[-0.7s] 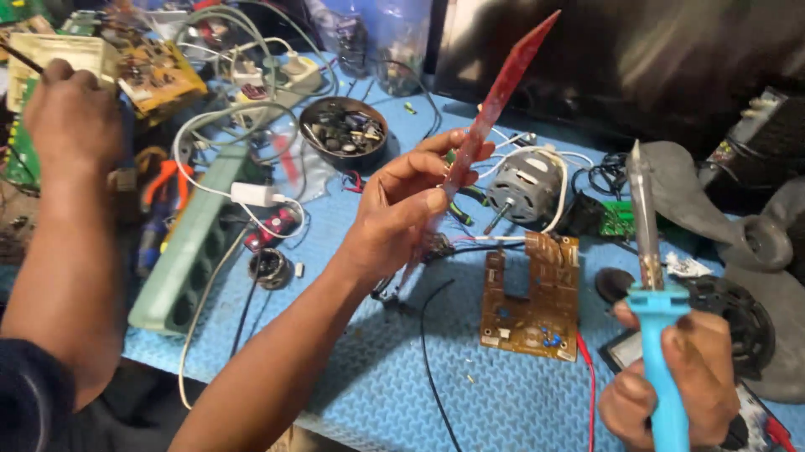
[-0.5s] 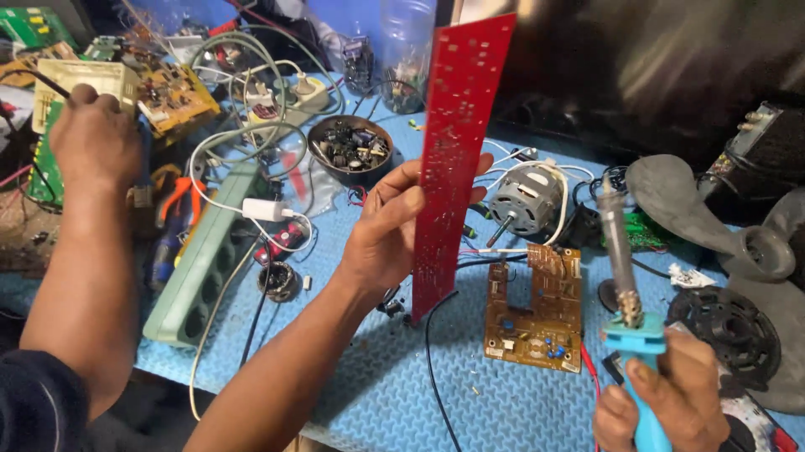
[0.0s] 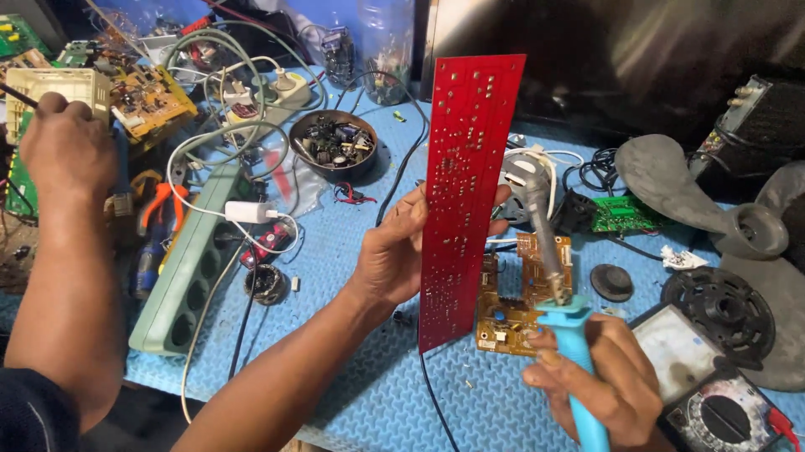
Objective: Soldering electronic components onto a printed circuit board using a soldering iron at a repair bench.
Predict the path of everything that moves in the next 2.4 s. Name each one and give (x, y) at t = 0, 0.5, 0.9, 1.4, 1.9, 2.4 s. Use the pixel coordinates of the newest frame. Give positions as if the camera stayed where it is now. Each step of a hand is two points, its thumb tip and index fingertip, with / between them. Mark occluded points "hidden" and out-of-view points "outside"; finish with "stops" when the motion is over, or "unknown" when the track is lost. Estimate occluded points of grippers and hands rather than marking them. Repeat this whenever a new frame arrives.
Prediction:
soldering iron with light blue handle: (563, 313) (601, 257) (560, 264) (572, 267) (525, 289) (520, 289)
right hand: (528, 360)/(547, 353) (569, 328)/(605, 280) (581, 346)/(560, 289) (567, 326)/(594, 304) (530, 332)/(559, 302) (528, 332)/(555, 299)

